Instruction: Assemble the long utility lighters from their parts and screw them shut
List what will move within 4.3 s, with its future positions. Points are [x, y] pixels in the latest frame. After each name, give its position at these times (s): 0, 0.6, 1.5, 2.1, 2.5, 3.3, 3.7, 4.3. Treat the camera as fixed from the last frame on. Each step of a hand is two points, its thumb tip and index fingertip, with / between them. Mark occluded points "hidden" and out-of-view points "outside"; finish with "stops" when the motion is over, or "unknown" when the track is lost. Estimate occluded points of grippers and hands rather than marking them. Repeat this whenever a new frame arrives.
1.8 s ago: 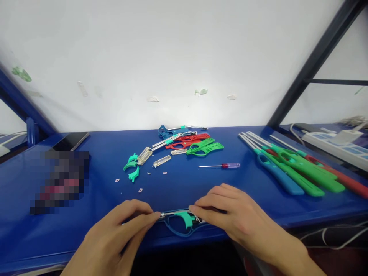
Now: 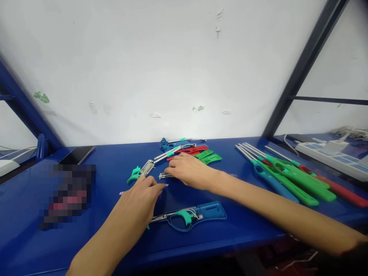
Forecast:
clear fuel tank: [165, 175] [172, 180] [172, 177] [172, 177] [176, 179] [176, 179] [176, 183] [174, 186]
small pink clip: [167, 185] [165, 181] [162, 176] [163, 175] [165, 174] [165, 174] [164, 178] [164, 184]
left hand: [151, 189]/[166, 188] [154, 191]/[159, 198] [158, 176]/[160, 175] [162, 177]/[160, 174] [159, 175]/[162, 174] [156, 176]/[165, 175] [151, 178]/[152, 197] [146, 188]/[153, 205]
right hand: [177, 172]/[171, 176] [179, 180]/[173, 180] [174, 179]/[165, 173] [174, 181]/[165, 174] [174, 182]/[166, 179] [173, 184]/[167, 183] [172, 191]/[168, 190] [172, 195]/[168, 194]

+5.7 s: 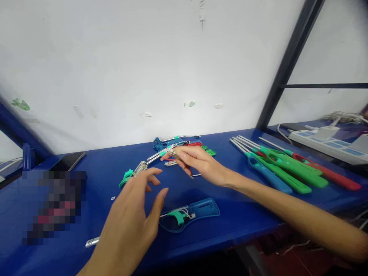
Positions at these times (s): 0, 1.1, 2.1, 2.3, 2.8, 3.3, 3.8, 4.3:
clear fuel tank: [175, 154] [193, 190] [192, 190] [192, 190] [192, 190] [193, 170] [192, 188] [190, 189]
left hand: [161, 188]/[160, 175] [176, 201]/[183, 206] [176, 200]/[182, 206] [176, 199]/[183, 205] [177, 200]/[183, 205] [176, 198]/[182, 202] stops
right hand: [176, 154]/[166, 166] [183, 190]/[191, 201] [183, 187]/[199, 198] [182, 187]/[197, 198] [181, 188]/[194, 199] [195, 147]/[184, 174] [182, 188]/[193, 196] [181, 188]/[192, 197]

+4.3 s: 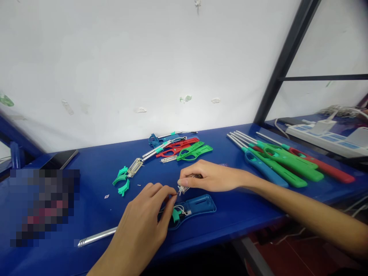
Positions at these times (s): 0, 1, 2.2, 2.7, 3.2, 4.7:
clear fuel tank: [185, 186] [185, 189] [184, 190] [184, 190] [184, 191] [194, 204]
left hand: [171, 195]/[177, 199] [173, 199]/[178, 207] [171, 199]/[177, 205] [169, 199]/[173, 205] [170, 199]/[177, 205] [170, 224]/[177, 209]
right hand: [176, 186]/[188, 193] [178, 195]/[185, 198] [177, 196]/[184, 198] [176, 193]/[181, 198] [176, 194]/[183, 199] [196, 207]/[187, 201]

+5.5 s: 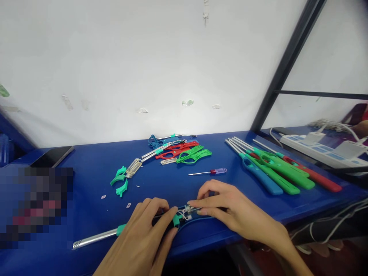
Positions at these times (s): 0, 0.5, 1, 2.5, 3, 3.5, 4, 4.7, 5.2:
left hand: [168, 224]/[181, 212] [169, 222]/[181, 213] [167, 223]/[183, 219] [173, 219]/[191, 208] [170, 219]/[193, 212] [169, 220]/[192, 213] [169, 220]/[193, 212] [169, 229]/[173, 209] [165, 226]/[174, 214]
right hand: [198, 210]/[185, 207] [197, 212]/[186, 205] [197, 212]/[186, 205] [199, 206]/[187, 203] [200, 205]/[189, 202] [199, 211]/[188, 206] [199, 212]/[188, 208] [200, 222]/[190, 211] [199, 221]/[187, 212]

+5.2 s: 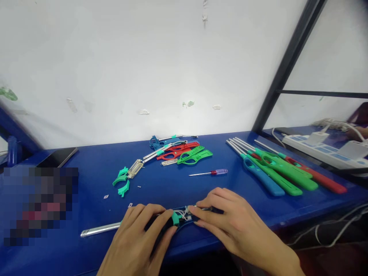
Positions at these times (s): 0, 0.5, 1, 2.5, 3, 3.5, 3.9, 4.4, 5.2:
blue lighter body with metal tube and green trigger: [174, 219] [173, 218] [170, 220] [170, 220] [170, 219] [164, 222] [166, 224] [167, 223] [171, 221]
blue lighter shell half: [163, 142] [163, 142] [163, 142] [163, 142] [166, 146] [156, 116] [164, 207] [176, 211] [180, 213]
blue lighter shell half: [155, 143] [155, 143] [154, 144] [138, 153] stops
left hand: [166, 225]/[175, 214] [165, 225]/[173, 210] [158, 223]/[169, 208] [156, 221]/[168, 209] [155, 221]/[167, 209] [139, 219]/[147, 192] [135, 229]/[146, 207] [141, 219]/[150, 209] [147, 221]/[155, 211]
right hand: [199, 221]/[188, 212] [208, 199]/[196, 191] [152, 142]/[153, 137] [148, 146]/[147, 141] [162, 147]/[161, 144] [150, 119]/[152, 122] [157, 200]/[155, 211] [189, 219]/[179, 200] [191, 218]/[184, 202]

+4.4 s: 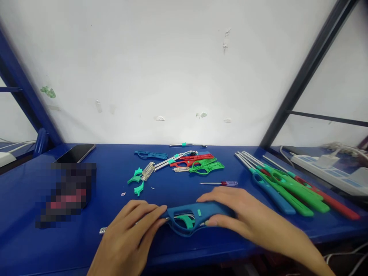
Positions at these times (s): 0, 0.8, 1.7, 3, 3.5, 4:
blue lighter body with metal tube and green trigger: [184, 225] [184, 224] [183, 225] [186, 228] [184, 234] [181, 221]
blue lighter shell half: [194, 213] [195, 217] [194, 218] [195, 221] [193, 228] [197, 220]
left hand: [162, 217]/[169, 209] [163, 221]/[170, 212] [163, 220]/[170, 216] [157, 233]/[176, 213] [162, 232]/[176, 225] [148, 230]/[171, 215]
right hand: [205, 223]/[195, 204] [205, 223]/[196, 208] [203, 225]/[193, 209] [200, 230]/[193, 218] [200, 233]/[189, 226] [201, 231]/[196, 218]

